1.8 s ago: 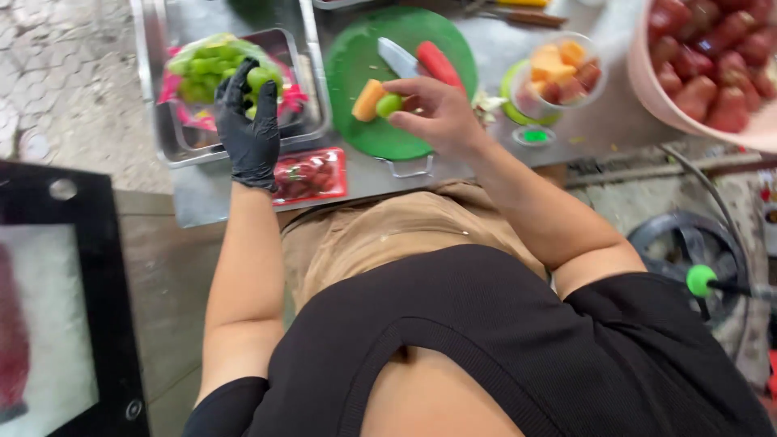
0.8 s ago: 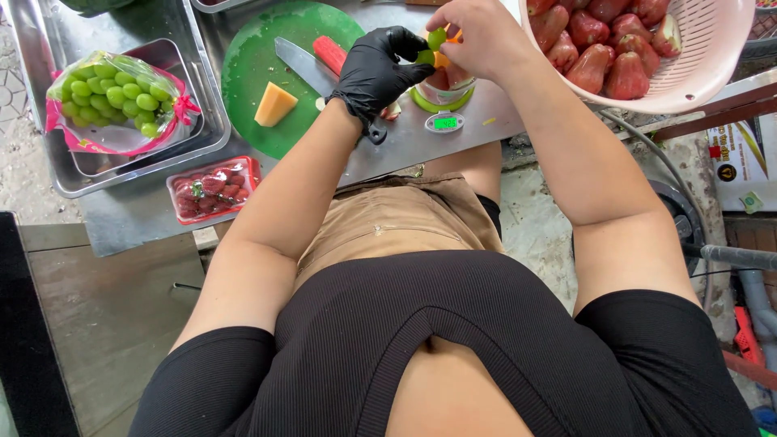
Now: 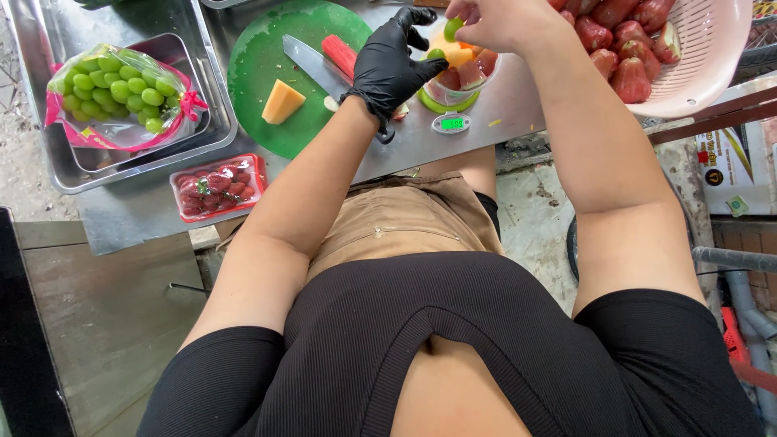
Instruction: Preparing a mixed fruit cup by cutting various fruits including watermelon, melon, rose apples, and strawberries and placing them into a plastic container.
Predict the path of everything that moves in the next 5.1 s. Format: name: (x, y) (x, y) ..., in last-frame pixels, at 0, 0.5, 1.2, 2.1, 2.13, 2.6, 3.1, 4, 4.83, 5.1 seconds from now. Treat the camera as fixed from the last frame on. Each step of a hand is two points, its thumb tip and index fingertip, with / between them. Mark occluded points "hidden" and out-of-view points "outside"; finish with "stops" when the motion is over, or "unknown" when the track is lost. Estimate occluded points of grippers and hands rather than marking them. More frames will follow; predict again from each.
green grape: (436, 56) (434, 58) (421, 65) (421, 65) (421, 65) (421, 65) (421, 65) (427, 61) (441, 38) (440, 39)
green grape: (453, 29) (465, 36) (428, 39) (415, 43) (415, 43) (415, 43) (453, 29) (459, 34) stops
left hand: (444, 64)/(430, 24) (438, 66)/(445, 22) (393, 36)/(405, 28) (275, 76)/(298, 60) (255, 84)/(273, 62) (170, 192)/(156, 166) (189, 201)/(177, 179) (426, 69)/(426, 37) (440, 53)/(433, 27) (437, 54)/(438, 21)
right hand: (463, 35)/(455, 16) (470, 45)/(469, 23) (438, 44)/(431, 23) (468, 20)/(485, 23) (478, 16)/(494, 22) (466, 44)/(468, 27) (454, 30)/(469, 28) (457, 47)/(461, 25) stops

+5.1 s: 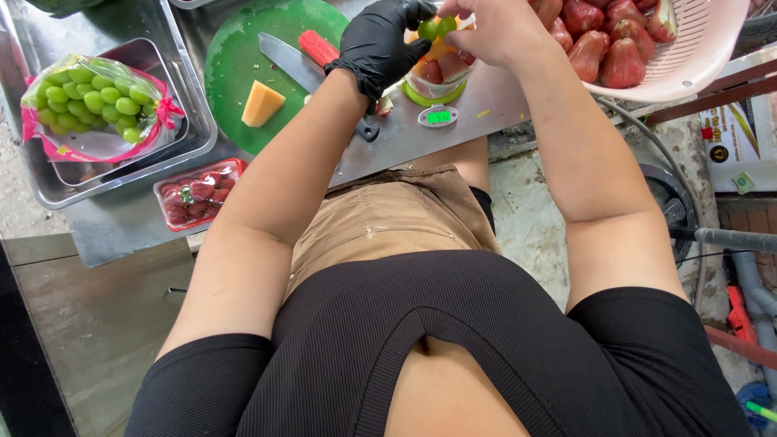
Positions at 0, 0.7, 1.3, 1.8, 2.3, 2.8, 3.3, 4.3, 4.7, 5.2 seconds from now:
green grape: (427, 30) (422, 54) (419, 58) (412, 65) stops
green grape: (447, 25) (427, 36) (415, 39) (409, 43) stops
red plastic-wrapped strawberry tray: (199, 197) (199, 197) (199, 197) (199, 197) (199, 197) (200, 202) (206, 200) (184, 191) (128, 176) (137, 168)
wooden-handled paring knife: hidden hidden hidden hidden (353, 30) (353, 30) (353, 30) (353, 30) (353, 30) (417, 5)
left hand: (424, 47)/(424, 11) (427, 68)/(412, 44) (417, 68)/(391, 32) (358, 81)/(343, 34) (163, 224)/(129, 189) (207, 236)/(167, 177) (221, 237)/(170, 183) (96, 274)/(13, 175) (78, 203)/(115, 167) (112, 184)/(89, 142)
right hand: (451, 39)/(445, 10) (435, 42)/(423, 20) (428, 37)/(413, 24) unknown

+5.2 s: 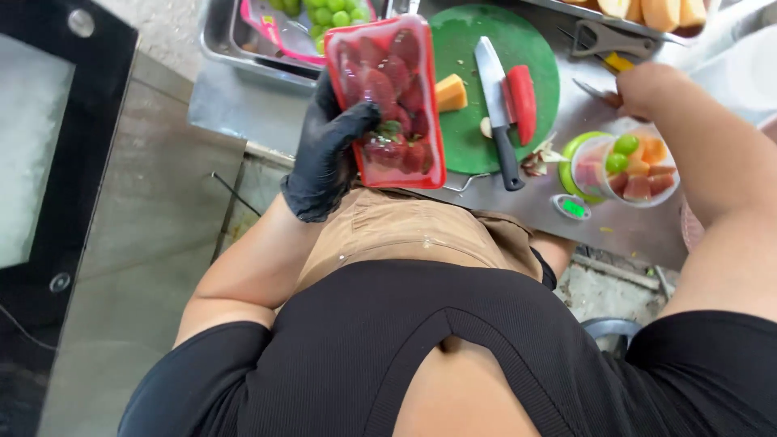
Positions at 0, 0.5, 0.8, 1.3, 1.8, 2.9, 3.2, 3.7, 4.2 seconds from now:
red plastic-wrapped strawberry tray: (385, 103) (396, 119) (388, 135) (365, 135) (348, 119) (361, 119) (357, 125) (364, 129) (368, 132)
wooden-handled paring knife: (609, 98) (579, 85) (479, 183) (430, 198) hidden (498, 208) (454, 219) (459, 214) (478, 179)
left hand: (366, 107)/(361, 55) (399, 160)/(360, 69) (394, 186)/(352, 99) (377, 183)/(320, 98) (349, 156)/(298, 85) (359, 161)/(314, 96) (365, 177)/(314, 107) (376, 183)/(318, 116) (384, 181)/(332, 117)
right hand: (622, 117)/(629, 102) (596, 116)/(595, 93) (510, 214)/(494, 166) (479, 229)/(451, 183) (481, 265)/(455, 217) (463, 214)/(483, 168) (440, 216)/(452, 177) (435, 218)/(451, 169) (439, 193)/(455, 155)

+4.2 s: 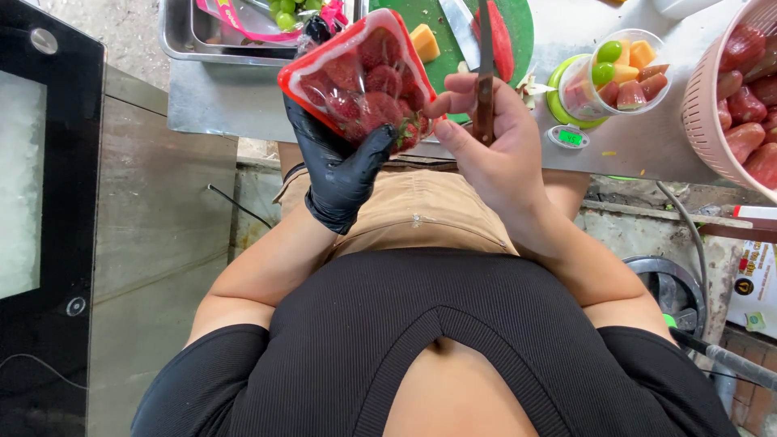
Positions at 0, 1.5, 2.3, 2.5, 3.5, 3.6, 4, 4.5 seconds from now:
red plastic-wrapped strawberry tray: (359, 83) (393, 86) (388, 77) (402, 69) (361, 95) (361, 98) (362, 102) (406, 91)
wooden-handled paring knife: (486, 79) (476, 38) (480, 49) stops
strawberry: hidden (430, 112) (423, 104) (434, 165) hidden hidden hidden (455, 109)
left hand: (385, 127)/(319, 66) (381, 94)/(362, 57) (397, 95)/(359, 56) (407, 67)/(389, 45) (349, 84)/(348, 68) (352, 87)/(351, 71) (355, 94)/(357, 79) (388, 90)/(386, 55)
right hand: (445, 125)/(455, 82) (489, 56)/(496, 34) (419, 116)/(431, 88) (432, 74)/(439, 54) (456, 162)/(431, 160) (457, 163)/(434, 165) (459, 160)/(446, 161) (420, 108)/(426, 63)

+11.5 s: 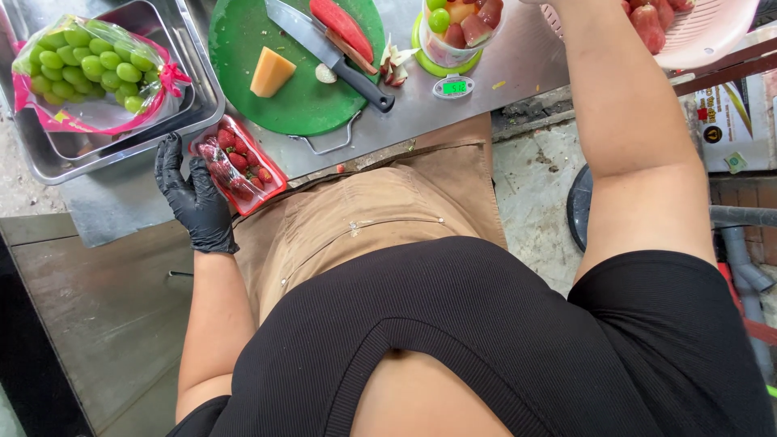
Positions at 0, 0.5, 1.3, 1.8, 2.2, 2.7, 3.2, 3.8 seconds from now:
clear plastic cup of cut fruit: (459, 25) (459, 25) (459, 25) (464, 15) outside outside outside outside
left hand: (199, 162)/(175, 141) (193, 163)/(163, 138) (218, 155)/(190, 131) (221, 157)/(194, 132) (211, 173)/(179, 143) (207, 182)/(176, 158) (297, 147)/(283, 112) (328, 81)/(327, 73)

